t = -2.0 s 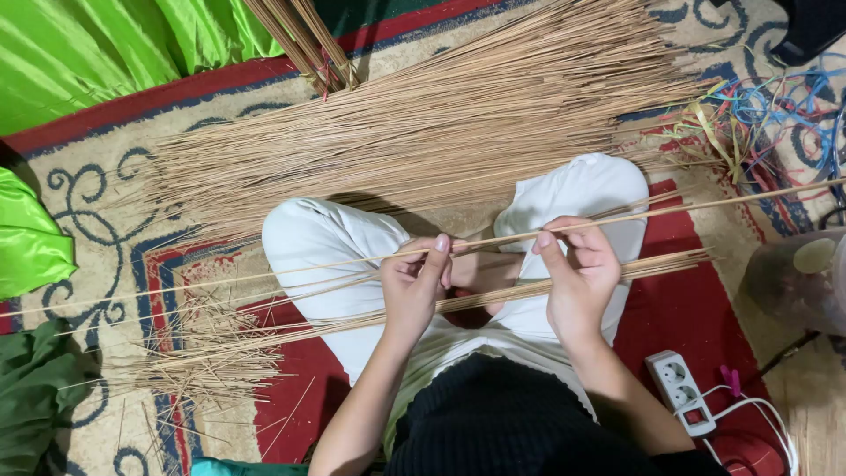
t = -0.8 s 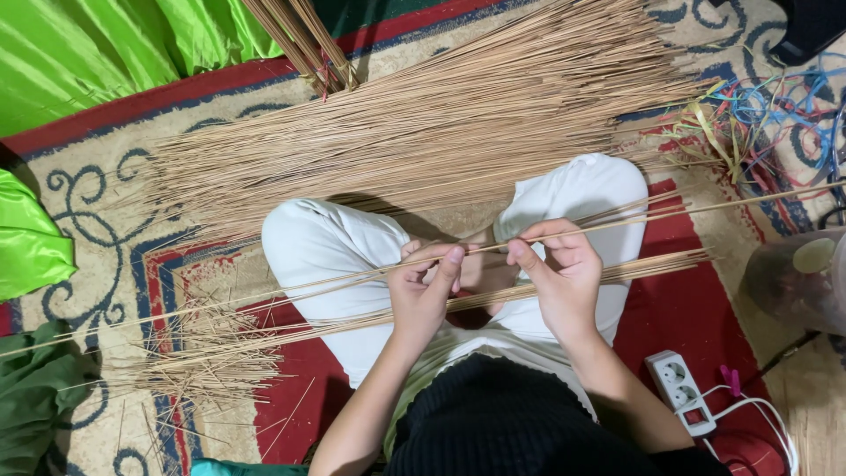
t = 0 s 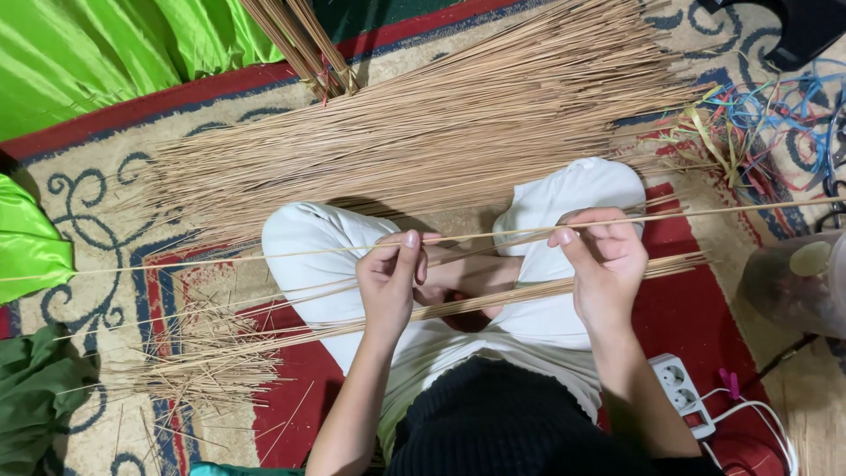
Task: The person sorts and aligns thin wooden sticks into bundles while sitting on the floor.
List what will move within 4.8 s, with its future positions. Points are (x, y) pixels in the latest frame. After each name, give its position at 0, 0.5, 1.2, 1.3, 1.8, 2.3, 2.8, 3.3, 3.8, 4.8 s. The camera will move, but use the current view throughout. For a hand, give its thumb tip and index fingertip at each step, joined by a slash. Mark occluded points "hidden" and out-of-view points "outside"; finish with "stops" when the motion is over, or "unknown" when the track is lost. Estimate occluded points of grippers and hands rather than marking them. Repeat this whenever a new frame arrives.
long thin wooden stick: (469, 237) (481, 248) (608, 223) (652, 215) (686, 237) (751, 218) (744, 219) (737, 217) (721, 222) (679, 224)
left hand: (416, 233)/(439, 258) (459, 245)/(477, 251) (462, 243)/(484, 250) (435, 236)/(449, 281) (457, 240)/(470, 277) (422, 238)/(439, 238) (408, 233)/(424, 231) (429, 242)/(444, 245) (421, 235)/(437, 235) (457, 239)/(472, 241)
right hand: (560, 231)/(573, 223) (547, 230)/(543, 232) (572, 225)/(561, 232) (620, 217)/(605, 219) (556, 232)/(552, 239) (612, 224)/(599, 234) (607, 222)/(583, 228) (586, 230)/(565, 238) (572, 228)/(554, 237) (554, 231)/(540, 237)

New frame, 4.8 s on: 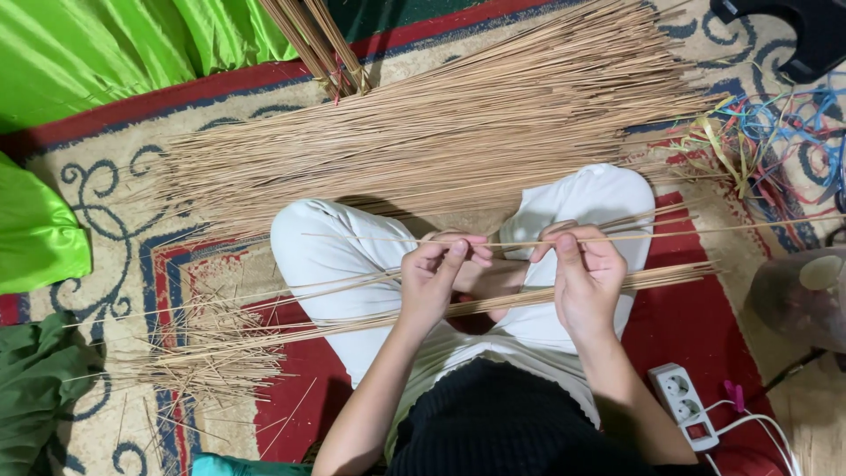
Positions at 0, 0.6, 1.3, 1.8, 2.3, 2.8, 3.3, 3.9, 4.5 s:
long thin wooden stick: (694, 231) (623, 222) (621, 224) (554, 233) (537, 240) (480, 219) (499, 242) (442, 233) (365, 235)
left hand: (469, 239)/(484, 242) (353, 211)/(373, 209) (413, 220)/(429, 220) (452, 236)/(466, 226) (441, 235)/(462, 240) (386, 214)/(405, 217) (451, 234)/(471, 240) (444, 229)/(458, 228) (455, 231)/(474, 243)
right hand: (566, 235)/(551, 241) (636, 218)/(615, 220) (603, 221)/(587, 220) (577, 231)/(563, 229) (570, 230)/(557, 234) (613, 213)/(588, 212) (568, 231)/(549, 234) (589, 226)/(575, 224) (554, 234)/(541, 234)

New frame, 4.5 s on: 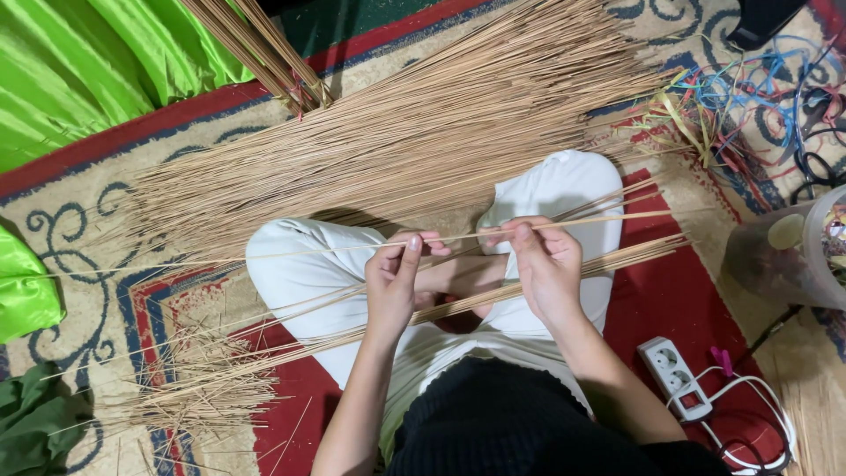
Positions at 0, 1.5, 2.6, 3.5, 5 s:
long thin wooden stick: (330, 250) (309, 286) (307, 285) (307, 282) (338, 227)
left hand: (420, 235)/(441, 244) (439, 250)/(448, 244) (434, 247)/(443, 241) (427, 245)/(438, 248) (347, 230)/(267, 252)
right hand: (518, 226)/(505, 227) (501, 246)/(500, 241) (500, 241)/(502, 234) (515, 231)/(501, 231) (577, 191)/(610, 193)

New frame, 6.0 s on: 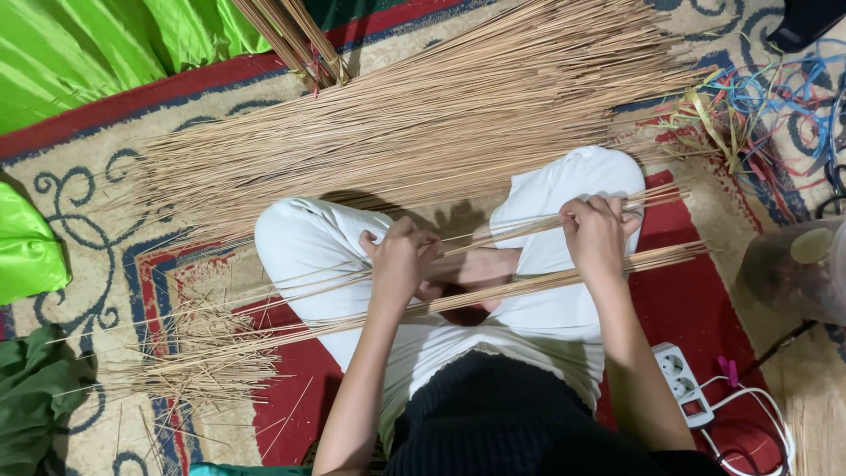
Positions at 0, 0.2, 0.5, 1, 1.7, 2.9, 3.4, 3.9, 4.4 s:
long thin wooden stick: hidden hidden hidden (370, 181) (337, 155) (314, 231) (312, 232) (316, 253) (314, 253)
left hand: (435, 249)/(434, 246) (443, 253)/(438, 251) (440, 209)/(435, 210) (423, 199)/(423, 176) (430, 158)/(421, 149) (415, 213)/(423, 209) (407, 219)/(417, 215) (445, 230)/(457, 222) (448, 231)/(460, 221)
right hand: (566, 223)/(564, 218) (563, 223)/(560, 219) (531, 177)/(532, 177) (524, 175)/(522, 172) (516, 146)/(510, 144) (595, 190)/(594, 188) (587, 195)/(569, 197) (566, 208)/(547, 204) (516, 227)/(517, 218)

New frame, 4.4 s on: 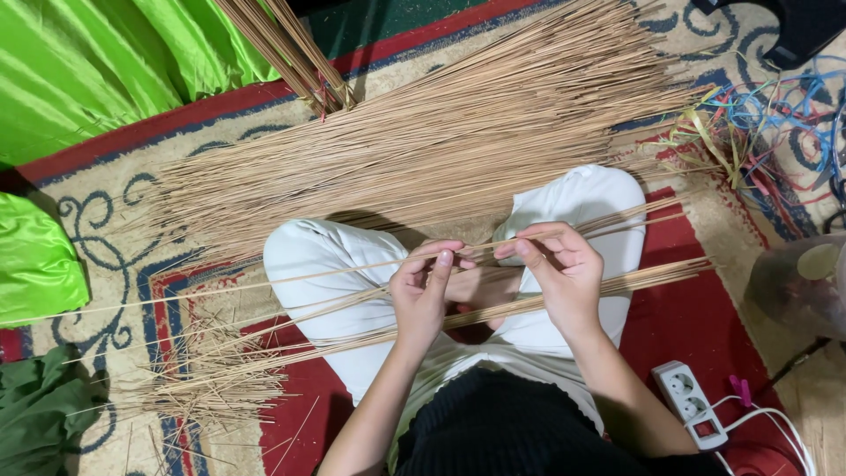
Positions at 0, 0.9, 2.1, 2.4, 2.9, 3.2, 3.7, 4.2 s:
long thin wooden stick: (324, 272) (319, 305) (316, 274) (315, 256) (306, 273) (307, 293) (305, 273) (304, 261)
left hand: (451, 251)/(462, 241) (461, 259)/(471, 250) (437, 252)/(452, 246) (428, 249)/(446, 249) (444, 251)/(457, 252) (457, 257)/(469, 247) (448, 254)/(461, 250) (445, 282)/(441, 290)
right hand: (516, 246)/(517, 237) (522, 238)/(520, 242) (555, 230)/(532, 234) (549, 236)/(531, 245) (569, 227)/(573, 226) (528, 237)/(590, 216) (519, 240)/(536, 217) (537, 237)/(546, 238)

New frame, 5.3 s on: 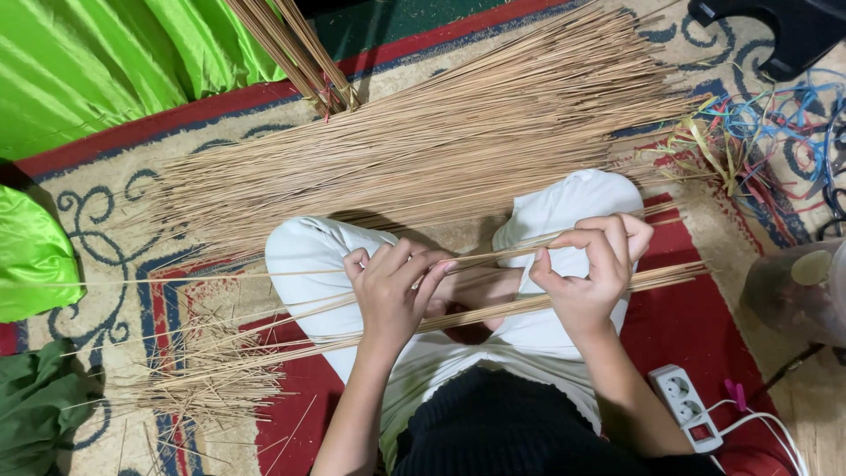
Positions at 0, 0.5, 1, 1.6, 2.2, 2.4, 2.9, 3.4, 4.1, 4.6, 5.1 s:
long thin wooden stick: (311, 272) (310, 274) (310, 272) (311, 271) (309, 274) (307, 279) (306, 291) (305, 288) (311, 288) stops
right hand: (536, 241)/(555, 250) (524, 242)/(557, 249) (530, 242)/(553, 248) (534, 242)/(552, 250) (546, 244)/(548, 244) (536, 235)/(551, 239) (499, 258)/(524, 253) (532, 247)/(522, 242) (488, 257)/(516, 244) (515, 245)/(511, 239) (500, 250)/(503, 240)

